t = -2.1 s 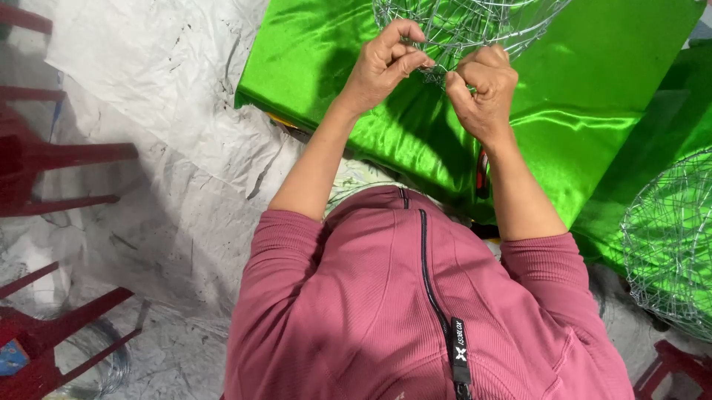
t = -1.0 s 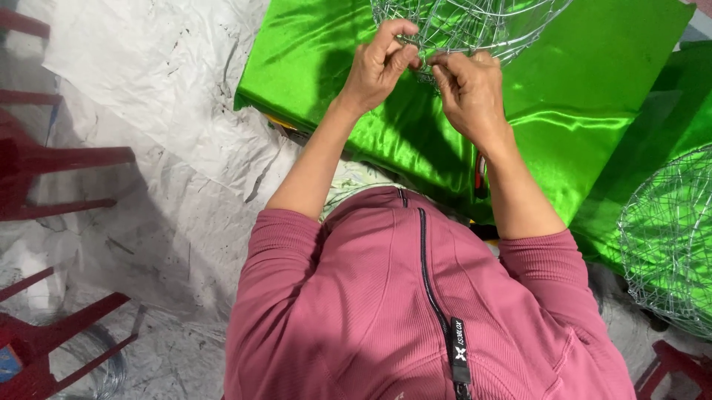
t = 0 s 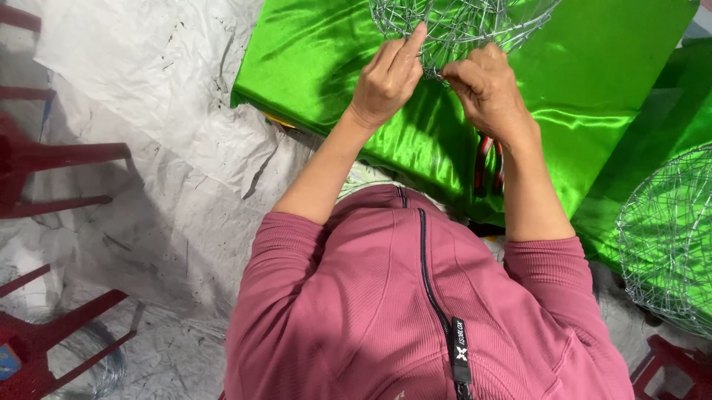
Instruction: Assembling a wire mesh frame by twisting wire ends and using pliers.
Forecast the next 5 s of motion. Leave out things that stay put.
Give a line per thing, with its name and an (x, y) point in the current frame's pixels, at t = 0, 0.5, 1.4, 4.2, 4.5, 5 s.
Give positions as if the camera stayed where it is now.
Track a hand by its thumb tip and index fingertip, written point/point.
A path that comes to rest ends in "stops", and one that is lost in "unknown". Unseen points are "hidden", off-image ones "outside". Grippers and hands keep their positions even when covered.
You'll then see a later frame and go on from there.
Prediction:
silver wire mesh frame: (461, 22) (463, 22) (463, 23) hidden (475, 34) (473, 31)
thin kinked wire strand: (438, 76) (431, 86) (432, 72) (471, 79) (452, 84) (448, 66)
left hand: (411, 51)/(421, 31) (400, 45)/(405, 23) (403, 43)/(406, 17) unknown
right hand: (447, 75)/(447, 76) (426, 105)/(439, 84) (441, 82)/(437, 81) (493, 90)/(475, 92) (458, 88)/(457, 100) (455, 63)/(452, 76)

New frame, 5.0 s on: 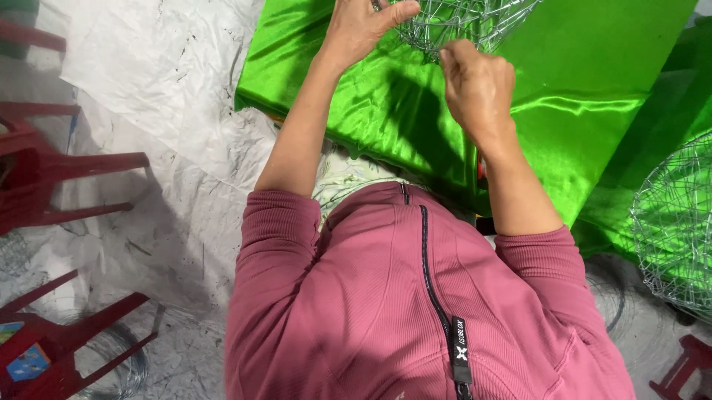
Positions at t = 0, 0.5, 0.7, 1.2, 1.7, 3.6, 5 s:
thin kinked wire strand: (441, 53) (503, 59) (499, 65) (509, 53) (511, 54) (428, 94) (431, 101)
right hand: (447, 49)/(445, 63) (517, 68)/(507, 81) (514, 75)/(503, 94) (526, 62)/(517, 80) (536, 66)/(526, 65) (459, 128)/(458, 108) (439, 77)/(454, 52)

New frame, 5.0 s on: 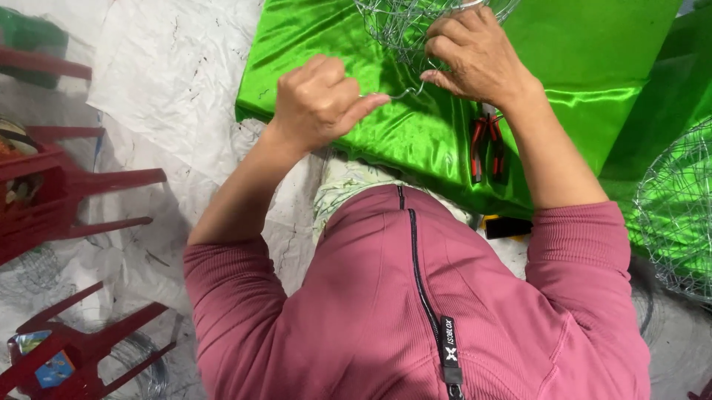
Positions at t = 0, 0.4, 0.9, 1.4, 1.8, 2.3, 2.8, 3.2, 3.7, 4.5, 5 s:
silver wire mesh frame: (434, 18) (438, 23) (435, 17) outside outside outside (428, 11) (437, 13) (434, 27) stops
thin kinked wire strand: (405, 93) (365, 77) (367, 87) (376, 66) (326, 81) (328, 67) (345, 68) (292, 117) (380, 70) (381, 79) (379, 71)
left hand: (391, 97)/(339, 106) (335, 98)/(312, 129) (337, 106)/(310, 129) (344, 90)/(316, 114) (286, 87)/(271, 101) (333, 74)/(314, 84) (341, 64)/(332, 62) (389, 92)/(400, 58) (374, 70)/(376, 57) (385, 88)/(380, 64) (381, 69)/(377, 44)
right hand: (421, 74)/(432, 48) (412, 57)/(440, 46) (439, 25)/(416, 18) outside (400, 24)/(390, 21) (378, 50)/(366, 21) (376, 58)/(347, 33) (399, 73)/(398, 63) (431, 55)/(442, 44) (432, 47)/(431, 52) (434, 51)/(430, 58)

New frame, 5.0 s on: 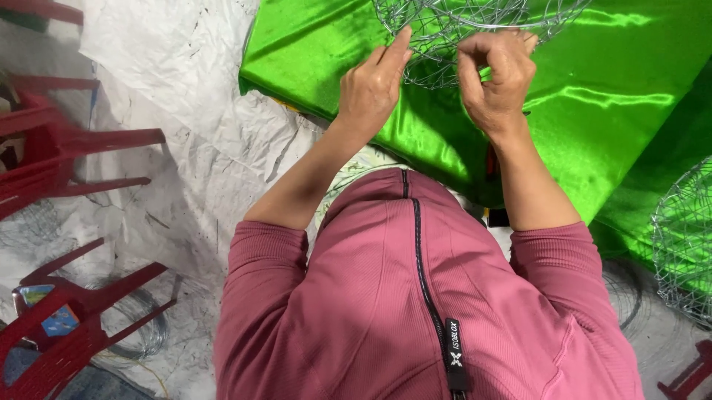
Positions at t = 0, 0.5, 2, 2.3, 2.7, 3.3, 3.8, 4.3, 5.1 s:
silver wire mesh frame: (474, 24) (480, 22) (489, 14) outside outside outside outside (469, 9) (468, 39)
thin kinked wire strand: (405, 62) hidden (395, 45) (407, 13) outside (394, 101) (380, 142) (359, 81) (312, 127)
green satin cloth: (469, 82) (469, 82) (469, 82) (469, 82) (469, 82) (489, 69) (479, 75) (468, 92) (468, 92)
left hand: (407, 59)/(406, 31) (415, 57)/(411, 32) (389, 47)/(392, 47) (398, 23)/(404, 12) (418, 23)/outside (284, 57)/(258, 22) (261, 51)/(231, 17) (365, 113)/(367, 70) (377, 67)/(388, 51)
right hand: (471, 47)/(466, 56) (473, 44)/(467, 57) (468, 30)/(460, 36) outside/(475, 11) outside outside/(582, 16) outside/(609, 26) (484, 19)/(482, 41) (460, 53)/(453, 59)

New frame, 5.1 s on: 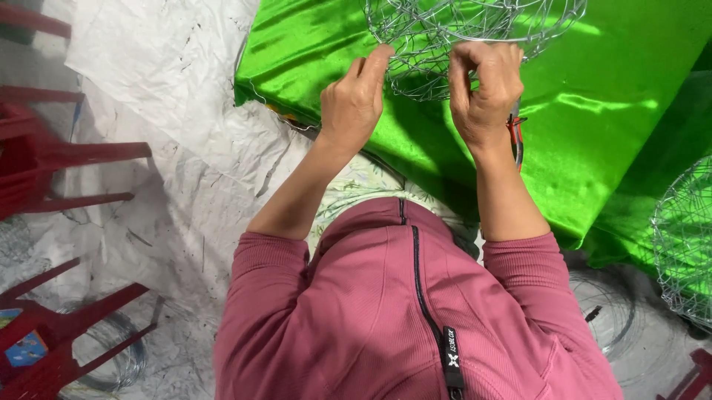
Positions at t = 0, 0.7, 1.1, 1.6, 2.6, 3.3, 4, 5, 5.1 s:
silver wire mesh frame: (472, 31) (472, 20) (476, 22) (478, 29) (480, 36) (485, 17) (480, 17) (479, 31) (481, 33)
thin kinked wire strand: (309, 127) (307, 114) (311, 118) (309, 119) (318, 107) (326, 99) (323, 106) (303, 104) (305, 105)
left hand: (377, 65)/(389, 48) (378, 51)/(406, 31) (388, 54)/(404, 33) (412, 65)/(404, 42) (418, 49)/(409, 45) (420, 44)/(412, 58) (421, 43)/(416, 40) (403, 48)/(408, 30) (409, 51)/(411, 34)
right hand: (464, 46)/(457, 51) (449, 46)/(446, 38) (452, 46)/(447, 43) (450, 47)/(446, 49) (457, 53)/(444, 51) (458, 52)/(453, 46) (444, 39)/(450, 40) (452, 84)/(461, 60) (447, 88)/(450, 65)

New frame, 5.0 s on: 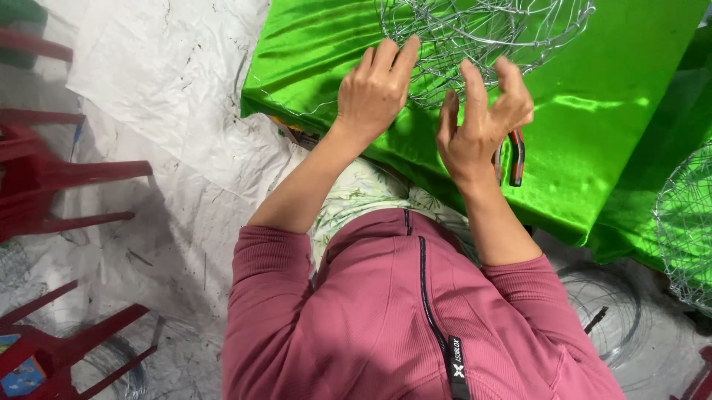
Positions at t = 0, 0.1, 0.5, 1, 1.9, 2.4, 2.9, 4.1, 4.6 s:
silver wire mesh frame: (481, 36) (482, 38) (486, 31) (492, 30) (482, 34) (477, 40) (477, 39) (467, 46) (461, 49)
thin kinked wire strand: (314, 110) (316, 111) (332, 116) (337, 108) (345, 87) (339, 83) (338, 91) (337, 95) (318, 116)
left hand: (408, 55)/(413, 37) (414, 57)/(416, 40) (441, 67)/(431, 46) (433, 58)/(434, 61) (438, 62)/(427, 71) (430, 58)/(420, 69) (427, 54)/(422, 39) (425, 54)/(414, 50) (405, 65)/(400, 48)
right hand: (457, 86)/(466, 62) (453, 89)/(456, 67) (446, 77)/(444, 60) (445, 82)/(443, 59) (459, 74)/(456, 58) (440, 92)/(448, 52) (451, 84)/(444, 48) (459, 61)/(457, 52) (447, 65)/(448, 64)

